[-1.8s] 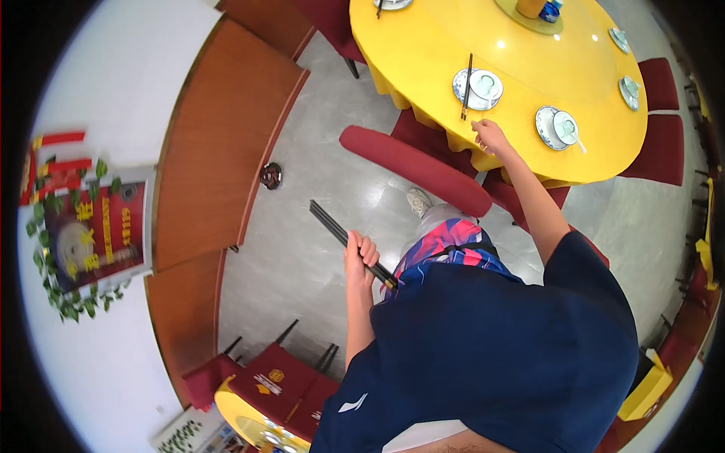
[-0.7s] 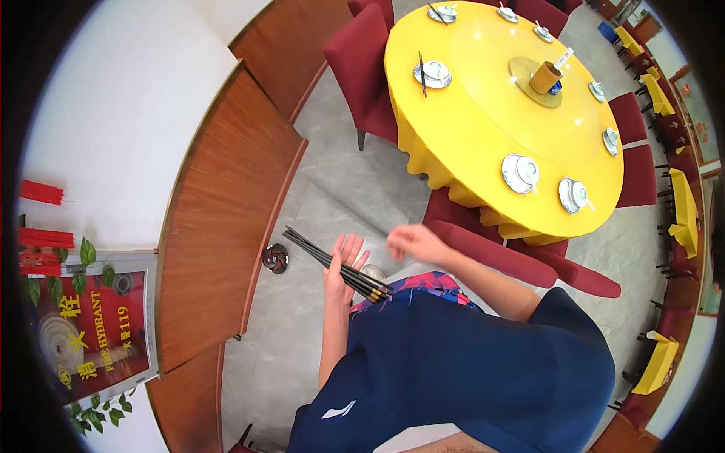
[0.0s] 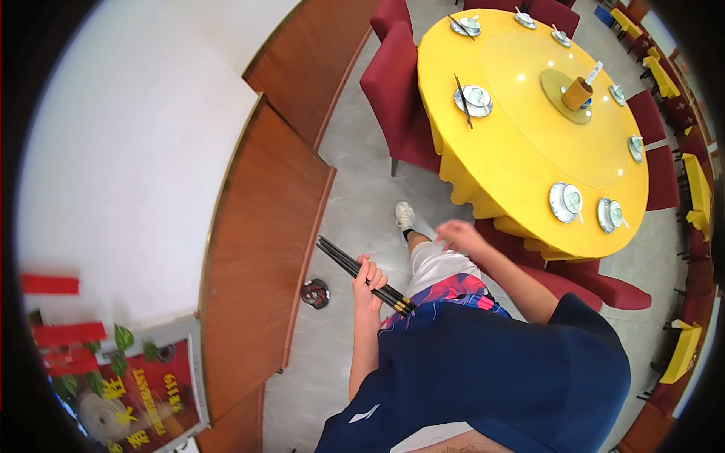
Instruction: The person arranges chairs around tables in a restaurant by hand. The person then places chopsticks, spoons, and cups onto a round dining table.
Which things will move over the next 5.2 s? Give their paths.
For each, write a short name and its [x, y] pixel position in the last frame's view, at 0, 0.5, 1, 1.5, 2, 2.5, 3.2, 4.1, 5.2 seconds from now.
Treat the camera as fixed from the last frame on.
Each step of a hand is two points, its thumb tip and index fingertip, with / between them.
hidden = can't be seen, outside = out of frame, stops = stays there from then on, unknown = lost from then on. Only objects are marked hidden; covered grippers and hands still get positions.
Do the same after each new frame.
bundle of black chopsticks: [365, 275] [329, 168] [323, 108] [284, 57] [274, 53] [291, 3] outside outside outside
pair of black chopsticks: [463, 101] [463, 101] [464, 99] [458, 82] outside outside outside hidden hidden
pair of black chopsticks: [461, 27] [461, 27] [461, 27] [461, 27] [461, 27] [461, 27] [461, 27] [461, 27] outside
left hand: [364, 261]/[367, 257] [327, 158]/[334, 153] [327, 101]/[333, 98] [290, 51]/[294, 50] [276, 46]/[285, 44] [284, 1]/outside outside outside outside
right hand: [442, 230]/[438, 231] [481, 128]/[479, 134] [477, 126]/[471, 128] [468, 111]/[463, 111] [316, 7]/[313, 10] outside outside outside outside

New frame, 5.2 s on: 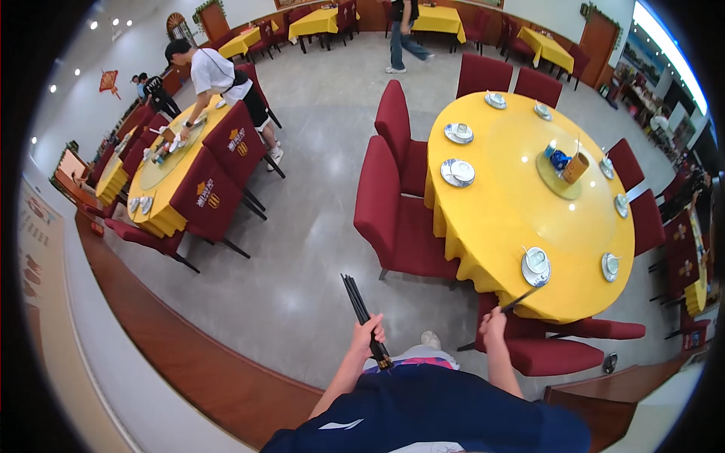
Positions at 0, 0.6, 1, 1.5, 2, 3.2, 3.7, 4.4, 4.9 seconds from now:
bundle of black chopsticks: [366, 322] [278, 296] [260, 237] [280, 155] [309, 111] [362, 58] [400, 65] [428, 67] [439, 74]
pair of black chopsticks: [520, 299] [284, 279] hidden hidden hidden hidden hidden hidden hidden
left hand: [380, 315]/[373, 324] [295, 290]/[294, 294] [272, 232]/[273, 236] [293, 162]/[286, 167] [319, 127]/[313, 131] [358, 69]/[355, 72] [389, 70]/[390, 75] [419, 71]/[417, 72] [433, 72]/[431, 73]
right hand: [498, 305]/[491, 315] [306, 319]/[310, 324] [280, 257]/[290, 260] [289, 135]/[291, 132] [323, 93]/[319, 99] [387, 52]/[383, 54] [432, 69]/[428, 67] [450, 73]/[443, 72] [449, 78]/[447, 78]

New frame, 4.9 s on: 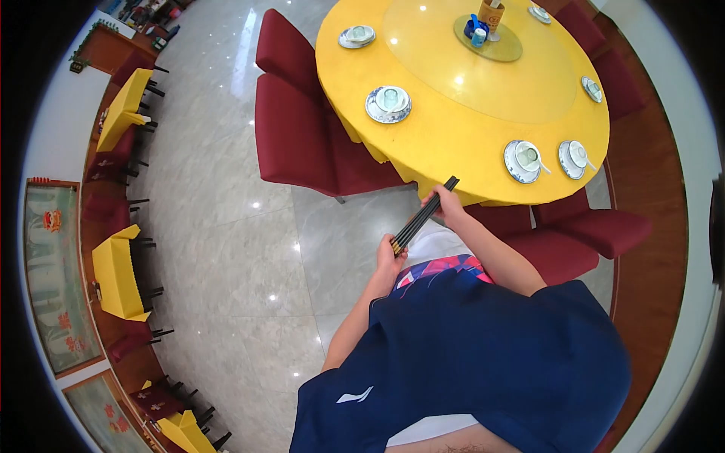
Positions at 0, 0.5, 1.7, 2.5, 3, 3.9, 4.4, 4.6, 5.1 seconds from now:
bundle of black chopsticks: [425, 214] [416, 151] [415, 128] stops
white ceramic spoon: [539, 163] [539, 163] [539, 163] [551, 140] [299, 192] [248, 194] [258, 142] [258, 135] [212, 149]
white ceramic spoon: [389, 105] [389, 105] [389, 105] [389, 105] [389, 105] [394, 107] [378, 89] [314, 90] [213, 136]
left hand: [391, 234]/[398, 238] [385, 180]/[390, 181] [381, 156]/[389, 156] [362, 143]/[364, 143] [282, 169]/[296, 166] [239, 170]/[242, 172] [256, 117]/[260, 119] [258, 105]/[266, 111] [213, 117]/[219, 119]
right hand: [435, 188]/[430, 194] [420, 134]/[417, 142] [520, 126]/[522, 131] [551, 159]/[548, 168] [312, 210]/[316, 224] [389, 105]/[391, 116] [376, 97]/[368, 106] [304, 102]/[304, 110] [207, 142]/[204, 154]

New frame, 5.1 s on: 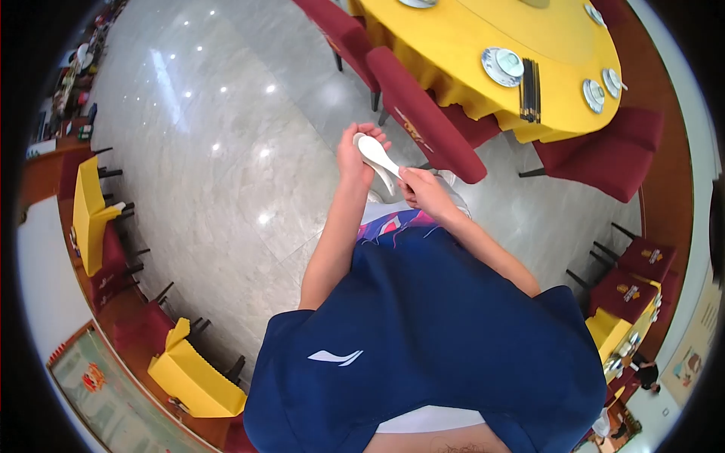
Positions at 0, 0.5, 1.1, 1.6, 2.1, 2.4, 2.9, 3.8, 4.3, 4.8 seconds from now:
white ceramic spoon: [377, 154] [323, 195] [302, 155] [252, 71] [269, 25] outside outside hidden hidden hidden
left hand: [354, 125]/[369, 126] [301, 158]/[307, 165] [290, 118]/[295, 126] [247, 47]/[250, 51] [278, 1]/[278, 5] outside outside outside outside outside
right hand: [403, 166]/[407, 187] [323, 200]/[339, 201] [385, 41]/[392, 54] outside/[425, 10] outside outside outside outside outside outside

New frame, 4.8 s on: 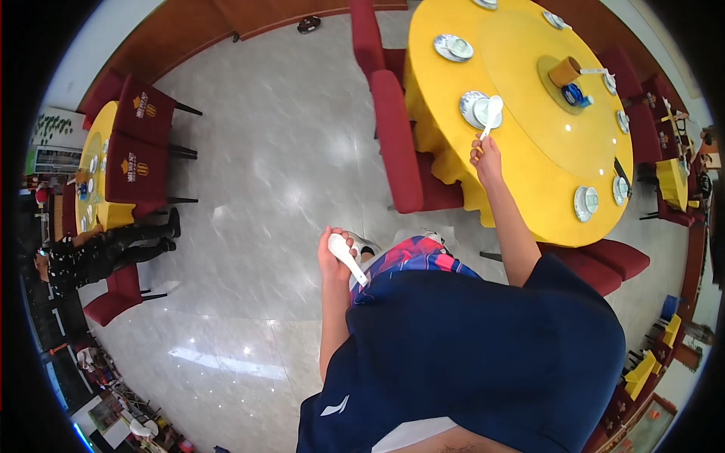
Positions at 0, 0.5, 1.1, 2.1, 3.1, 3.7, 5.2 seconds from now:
white ceramic spoon: [347, 257] [246, 209] hidden hidden hidden hidden hidden
white ceramic spoon: [493, 114] [264, 192] [255, 85] [274, 1] hidden hidden hidden
white ceramic spoon: [458, 50] [458, 50] [458, 50] [463, 54] outside outside outside
left hand: [326, 227]/[336, 231] [254, 185]/[268, 182] [253, 80]/[259, 83] outside outside outside outside
right hand: [485, 137]/[477, 137] [301, 193]/[299, 209] [266, 99]/[273, 113] [453, 54]/[451, 56] outside outside outside

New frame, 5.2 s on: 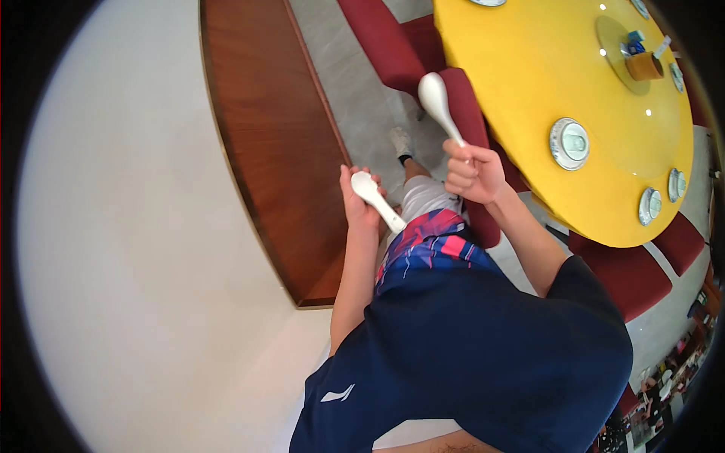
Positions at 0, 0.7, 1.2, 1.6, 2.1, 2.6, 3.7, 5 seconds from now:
white ceramic spoon: [438, 106] [325, 46] [325, 42] outside outside outside outside hidden
left hand: [340, 169]/[355, 172] [291, 44]/[323, 44] [312, 23]/[332, 31] outside outside outside outside unknown
right hand: [462, 144]/[469, 158] [347, 63]/[344, 83] [333, 45]/[346, 72] [277, 4]/[281, 25] outside/[252, 2] outside unknown

